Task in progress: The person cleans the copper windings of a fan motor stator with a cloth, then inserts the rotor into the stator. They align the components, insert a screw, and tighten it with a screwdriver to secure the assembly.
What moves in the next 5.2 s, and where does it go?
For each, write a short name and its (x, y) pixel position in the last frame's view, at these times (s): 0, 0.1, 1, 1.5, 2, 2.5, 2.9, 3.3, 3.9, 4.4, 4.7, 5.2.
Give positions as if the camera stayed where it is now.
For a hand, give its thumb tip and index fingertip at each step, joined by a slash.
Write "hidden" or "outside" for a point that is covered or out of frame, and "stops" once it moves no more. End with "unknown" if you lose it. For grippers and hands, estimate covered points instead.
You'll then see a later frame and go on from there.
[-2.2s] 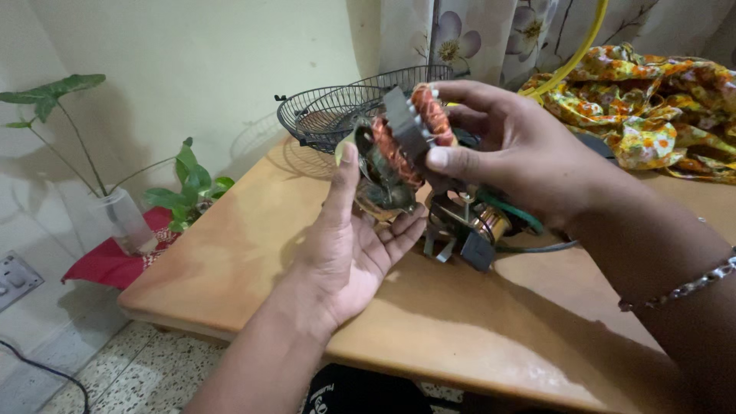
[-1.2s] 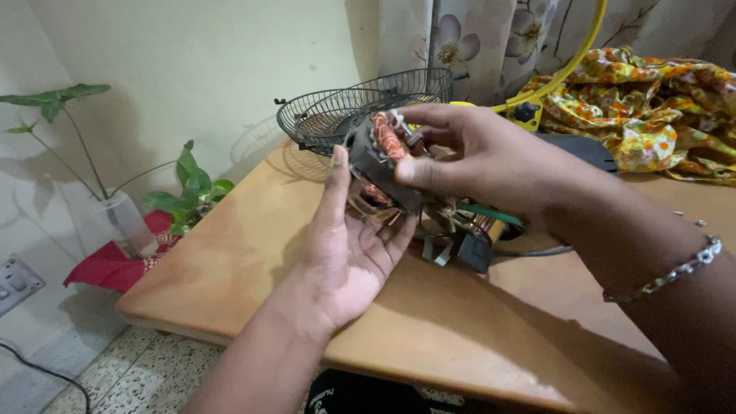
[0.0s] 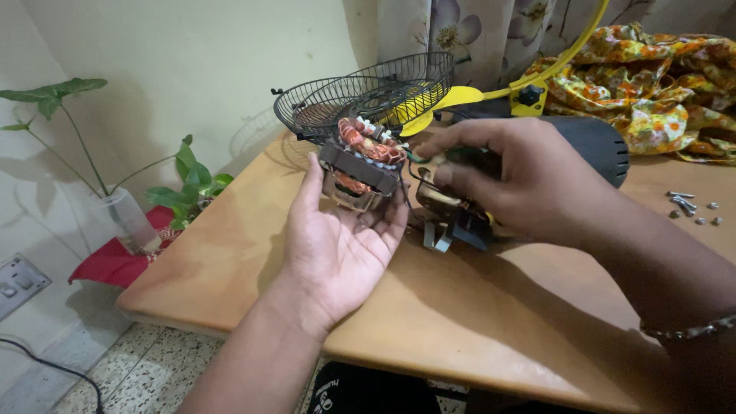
stator with copper windings: (363, 158) (363, 158) (361, 160) (359, 158) (358, 158) (352, 157) (350, 166) stops
brass front motor cover with shaft: (354, 193) (354, 193) (351, 196) (348, 194) (348, 195) (342, 195) (339, 211) (336, 210) stops
brass rear motor cover with bracket and capacitor: (453, 207) (453, 207) (453, 207) (453, 211) (473, 162) (476, 156) (458, 170) (452, 170) (460, 197) (453, 184) (434, 113) (442, 114)
green sleeved cable with clip: (460, 154) (424, 165) (455, 173) (455, 173) (460, 158) (458, 153) (458, 193) (453, 192) (440, 221) stops
left hand: (309, 154)/(375, 164) (309, 155)/(374, 163) (307, 157)/(374, 163) (305, 156)/(373, 158) (304, 158)/(375, 161) (296, 161)/(378, 169) stops
right hand: (440, 178)/(427, 152) (445, 165)/(428, 153) (469, 154)/(459, 146) (437, 252)/(504, 240) (488, 162)/(528, 172) (459, 180)/(508, 125) (462, 183)/(490, 157) (494, 196)/(481, 161) (496, 212)/(510, 163) (455, 221)/(463, 177) (472, 170)/(465, 104) (475, 153)/(443, 84)

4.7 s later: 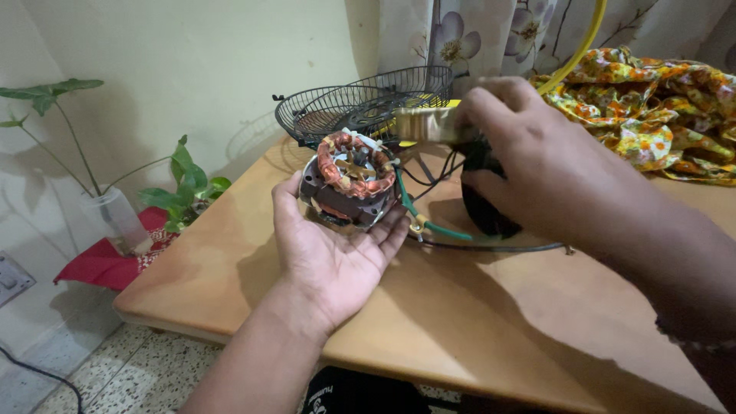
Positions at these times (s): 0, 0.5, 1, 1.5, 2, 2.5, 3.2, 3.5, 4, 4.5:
stator with copper windings: (351, 175) (348, 174) (347, 175) (349, 175) (351, 175) (354, 179) (353, 181) (356, 182) (355, 185) (349, 191)
brass rear motor cover with bracket and capacitor: (435, 124) (443, 126) (470, 77) (459, 80) (453, 88) (422, 120) (408, 130) (411, 127) (405, 139) (387, 160)
left hand: (297, 173)/(368, 172) (297, 172)/(374, 167) (294, 171)/(373, 168) (295, 170)/(374, 167) (296, 171)/(375, 165) (304, 171)/(371, 165) (302, 171)/(364, 164) (306, 169)/(365, 164) (307, 166)/(371, 166) (311, 163)/(376, 161)
right hand: (470, 181)/(465, 117) (473, 164)/(444, 97) (468, 147)/(497, 50) (463, 149)/(473, 62) (471, 161)/(472, 81) (449, 183)/(431, 36) (423, 193)/(423, 89) (421, 189)/(447, 83) (422, 182)/(448, 97) (411, 202)/(411, 114)

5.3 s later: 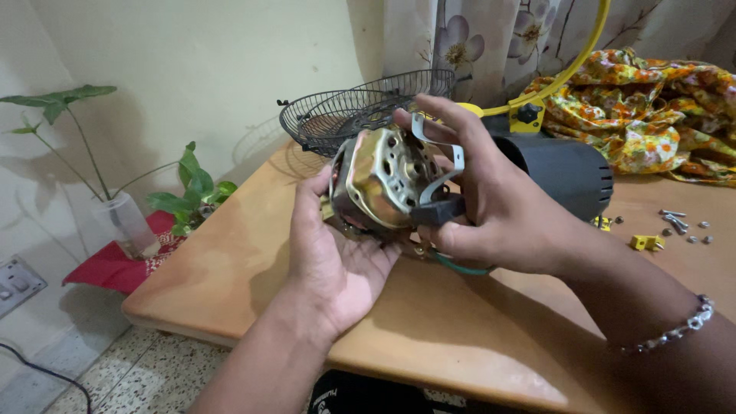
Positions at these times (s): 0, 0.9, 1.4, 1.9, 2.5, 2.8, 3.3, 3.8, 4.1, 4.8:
stator with copper windings: (345, 190) (368, 191) (381, 171) (414, 155) (404, 157) (399, 160) (395, 157) (387, 156) (379, 155) (370, 170)
brass front motor cover with shaft: (339, 219) (357, 212) (361, 190) (382, 163) (374, 165) (368, 168) (366, 168) (359, 164) (358, 165) hidden
brass rear motor cover with bracket and capacitor: (389, 176) (398, 165) (413, 157) (447, 141) (437, 147) (430, 148) (428, 147) (419, 151) (415, 151) (413, 156)
left hand: (320, 168)/(382, 167) (322, 165)/(392, 171) (337, 172)/(404, 168) (413, 191)/(383, 151) (405, 188)/(369, 164) (398, 184)/(366, 162) (404, 196)/(367, 147) (388, 185)/(380, 163) (378, 178)/(400, 175) (368, 181)/(360, 151)
right hand: (439, 233)/(418, 104) (412, 208)/(431, 135) (409, 218)/(438, 125) (431, 184)/(420, 148) (422, 189)/(410, 156) (436, 166)/(407, 157) (430, 183)/(411, 148) (408, 184)/(394, 154) (402, 190)/(426, 147) (397, 203)/(443, 138)

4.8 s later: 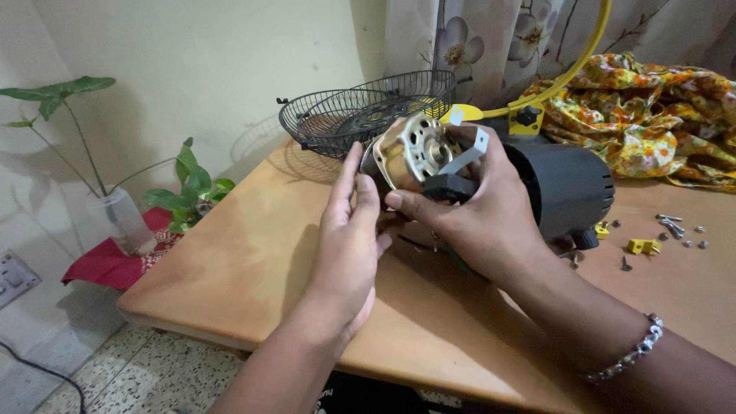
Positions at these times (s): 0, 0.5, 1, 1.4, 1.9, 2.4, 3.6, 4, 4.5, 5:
stator with copper windings: (370, 169) (367, 174) (357, 196) (361, 195) (355, 197) (347, 199) (352, 194) (351, 187) (361, 185) (363, 187)
brass rear motor cover with bracket and capacitor: (414, 155) (415, 159) (403, 166) (405, 174) (398, 170) (384, 162) (396, 167) (395, 165) (385, 164) (387, 161)
left hand: (369, 179)/(361, 150) (387, 182)/(369, 146) (407, 182)/(392, 162) (410, 189)/(385, 172) (397, 183)/(379, 168) (381, 176)/(364, 163) (391, 180)/(365, 164) (395, 180)/(363, 158) (406, 188)/(376, 157) (409, 192)/(379, 160)
right hand: (397, 202)/(444, 138) (395, 212)/(451, 140) (396, 218)/(443, 139) (402, 231)/(436, 145) (403, 231)/(440, 137) (460, 170)/(467, 105) (662, 214)/(656, 210) (682, 150)/(674, 145) (403, 169)/(392, 153) (409, 183)/(394, 165)

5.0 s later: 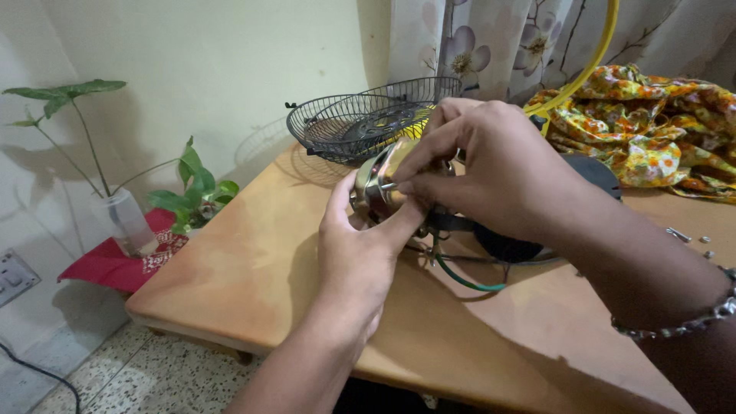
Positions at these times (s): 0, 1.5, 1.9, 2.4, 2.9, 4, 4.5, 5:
stator with copper windings: (373, 193) (400, 204) (378, 203) (375, 207) (374, 209) (383, 207) stops
brass front motor cover with shaft: (360, 192) (381, 209) (364, 205) (375, 216) stops
brass rear motor cover with bracket and capacitor: (398, 168) (450, 195) (429, 201) (375, 158) (370, 158) (377, 157) (377, 156) (371, 156)
green sleeved cable with clip: (460, 279) (460, 279) (460, 279) (460, 279) (448, 216) (450, 196) (454, 197) (430, 192)
left hand: (420, 200)/(389, 166) (448, 220)/(412, 185) (427, 194)/(399, 167) (350, 164)/(356, 179) (341, 164)/(366, 177) (364, 164)/(363, 184) (366, 162)/(360, 185) (360, 160)/(370, 182)
right hand: (420, 190)/(406, 173) (424, 205)/(392, 196) (394, 179)/(369, 171) (467, 100)/(469, 82) (422, 226)/(419, 198) (417, 189)/(444, 180) (424, 189)/(436, 174) (426, 203)/(419, 181)

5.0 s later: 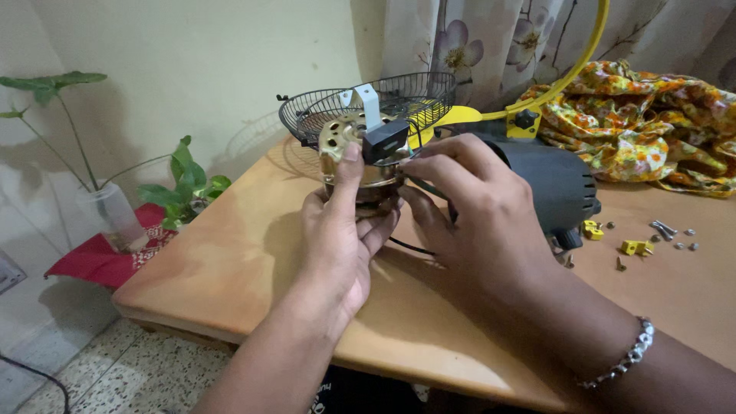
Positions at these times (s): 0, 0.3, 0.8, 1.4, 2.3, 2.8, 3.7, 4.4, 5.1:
stator with copper windings: (371, 194) (373, 194) (375, 196) (374, 192) (363, 192) (364, 196) (403, 194) (397, 183) (358, 180)
brass front motor cover with shaft: (370, 208) (372, 208) (376, 209) (373, 206) (366, 206) (367, 211) (409, 202) (413, 178) (376, 178)
brass rear motor cover with bracket and capacitor: (361, 147) (364, 147) (368, 147) (365, 144) (351, 150) (350, 156) (379, 162) (366, 168) (322, 169)
left hand: (350, 150)/(360, 174) (350, 152)/(356, 178) (360, 158)/(348, 174) (353, 153)/(349, 175) (326, 154)/(365, 166) (328, 160)/(364, 165) (376, 178)/(393, 179) (384, 172)/(353, 154) (336, 168)/(327, 161)
right hand: (415, 193)/(408, 171) (417, 190)/(408, 160) (411, 197)/(406, 175) (414, 207)/(405, 169) (429, 197)/(450, 154) (389, 199)/(416, 208) (421, 175)/(427, 151) (403, 199)/(426, 140) (408, 243)/(401, 217)

